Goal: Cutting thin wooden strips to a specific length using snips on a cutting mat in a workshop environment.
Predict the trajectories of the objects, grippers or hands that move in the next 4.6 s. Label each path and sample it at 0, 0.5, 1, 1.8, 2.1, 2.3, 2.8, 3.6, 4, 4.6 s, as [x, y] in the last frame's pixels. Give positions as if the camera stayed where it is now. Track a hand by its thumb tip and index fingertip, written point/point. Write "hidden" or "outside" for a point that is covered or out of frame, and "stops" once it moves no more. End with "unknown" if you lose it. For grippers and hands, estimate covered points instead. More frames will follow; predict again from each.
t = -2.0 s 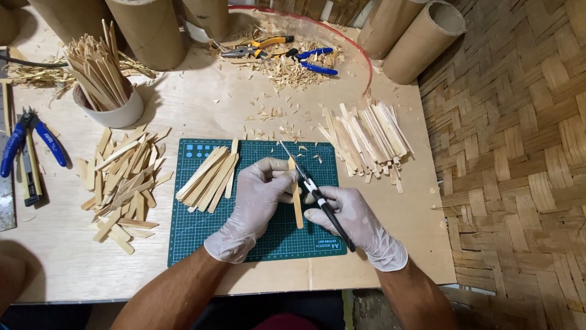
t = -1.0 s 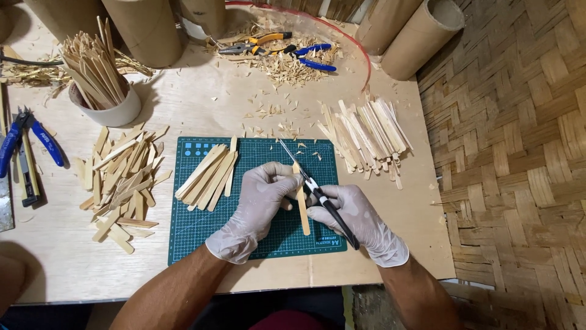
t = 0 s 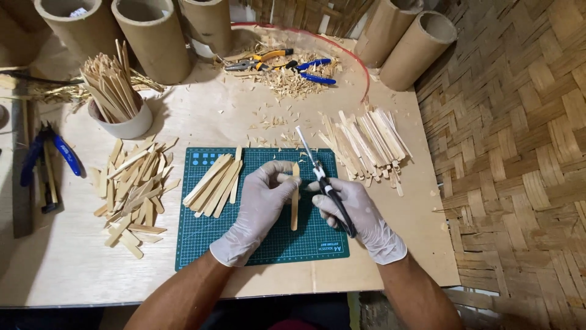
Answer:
black and white scissors: [321, 175] [336, 169] [388, 144] [361, 150] [375, 147] [381, 150] [393, 151] [327, 161] [279, 191] [293, 108]
flat wooden craft stick: [295, 196] [240, 181] hidden hidden hidden hidden hidden hidden hidden hidden
flat wooden craft stick: hidden hidden hidden hidden hidden hidden [336, 174] [213, 121] [163, 111] [161, 109]
flat wooden craft stick: hidden hidden hidden hidden hidden hidden hidden [326, 170] [278, 208] [289, 129]
left hand: [300, 181]/[296, 171] [253, 166]/[253, 149] [238, 189]/[218, 163] [316, 204]/[305, 188] [319, 178]/[318, 167] [318, 178]/[320, 166] [315, 174]/[313, 160] [221, 115]/[226, 123] [169, 101]/[177, 114] [166, 99]/[174, 107]
right hand: [311, 199]/[310, 190] [322, 188]/[323, 177] [368, 164]/[386, 144] [359, 165]/[366, 150] [371, 162]/[379, 149] [360, 164]/[375, 147] [371, 163]/[381, 145] [336, 175]/[334, 153] [291, 207]/[280, 176] [296, 127]/[296, 99]

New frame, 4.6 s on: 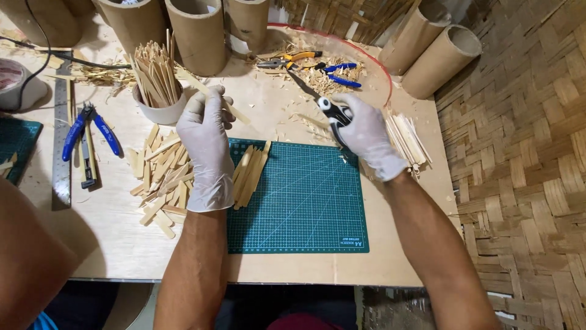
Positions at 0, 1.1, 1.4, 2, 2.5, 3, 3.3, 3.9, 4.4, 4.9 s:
black and white scissors: [326, 105] [347, 169] [346, 168] [341, 170] [341, 171] [341, 171] [342, 171] [341, 173] [340, 174] [345, 166]
flat wooden craft stick: [213, 95] [320, 162] [318, 160] [324, 165] [324, 167] [324, 168] [325, 169] [327, 179] [327, 182] [319, 175]
left hand: [220, 86]/[225, 94] [325, 156]/[322, 151] [325, 156]/[318, 142] [333, 161]/[323, 149] [333, 164]/[324, 148] [331, 164]/[324, 149] [333, 164]/[325, 151] [335, 176]/[327, 167] [336, 176]/[328, 169] [327, 173]/[325, 164]
right hand: [327, 123]/[330, 97] [339, 193]/[335, 175] [338, 191]/[334, 176] [333, 197]/[331, 179] [333, 196]/[332, 181] [334, 195]/[333, 182] [334, 196]/[334, 184] [332, 196]/[331, 183] [331, 198]/[329, 185] [334, 187]/[333, 178]

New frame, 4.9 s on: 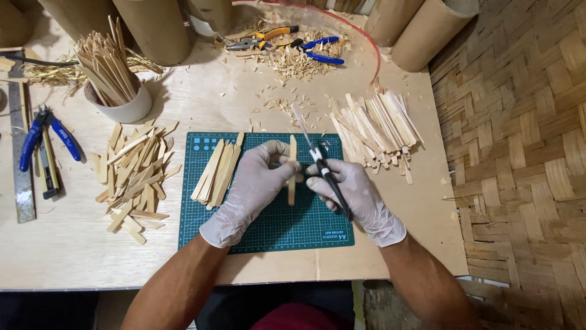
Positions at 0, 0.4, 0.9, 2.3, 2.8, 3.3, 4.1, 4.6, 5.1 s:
black and white scissors: [319, 159] [321, 160] [315, 167] [318, 167] [317, 168] [316, 163] [414, 121] [377, 123] [363, 123]
left hand: [300, 168]/[299, 158] [293, 148]/[299, 141] [308, 153]/[304, 143] [308, 163]/[306, 156] [307, 165]/[306, 157] [305, 163]/[303, 157] [238, 163]/[211, 140] [238, 169]/[213, 154] [293, 153]/[285, 151]
right hand: [307, 183]/[307, 173] [309, 186]/[308, 167] [306, 196]/[305, 177] [308, 192]/[309, 180] [307, 196]/[311, 186] [305, 189]/[308, 180] [375, 149]/[402, 116] [375, 140]/[380, 118] [362, 142]/[373, 121]

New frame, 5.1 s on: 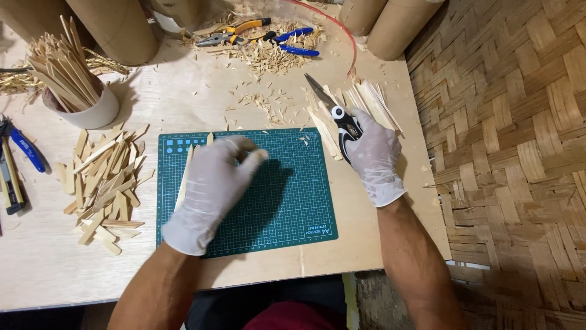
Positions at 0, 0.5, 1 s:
black and white scissors: [340, 115] [345, 119] [307, 142]
left hand: [267, 150]/[260, 149] [290, 159]/[294, 146] [282, 150]/[281, 143]
right hand: [340, 134]/[350, 113] [325, 146]/[336, 120] [285, 175]/[292, 139]

